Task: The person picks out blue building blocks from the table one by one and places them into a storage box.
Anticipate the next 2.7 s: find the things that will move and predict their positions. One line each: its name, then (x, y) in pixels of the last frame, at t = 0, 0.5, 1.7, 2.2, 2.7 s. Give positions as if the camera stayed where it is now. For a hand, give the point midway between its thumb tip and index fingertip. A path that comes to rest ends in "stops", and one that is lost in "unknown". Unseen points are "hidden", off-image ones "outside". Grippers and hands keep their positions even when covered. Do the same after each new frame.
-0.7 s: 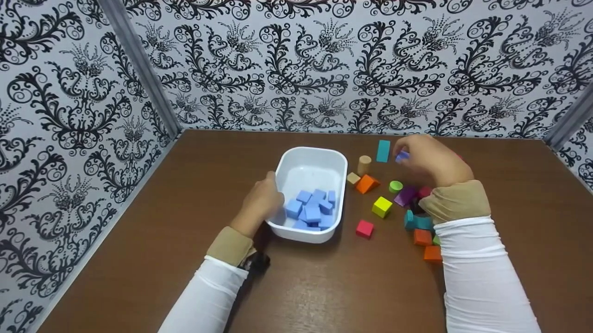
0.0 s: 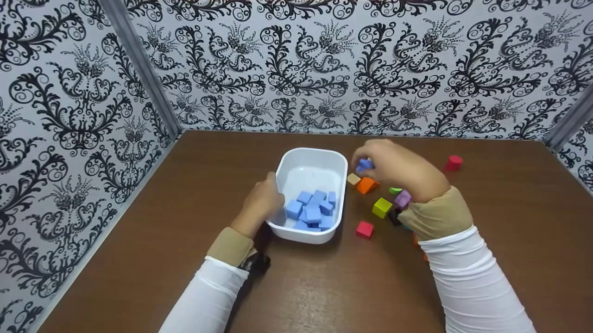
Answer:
small blue building block: (365, 166) (336, 176) (325, 184) (317, 194) (317, 194)
right hand: (360, 174) (330, 184) (322, 190) (323, 190) unknown

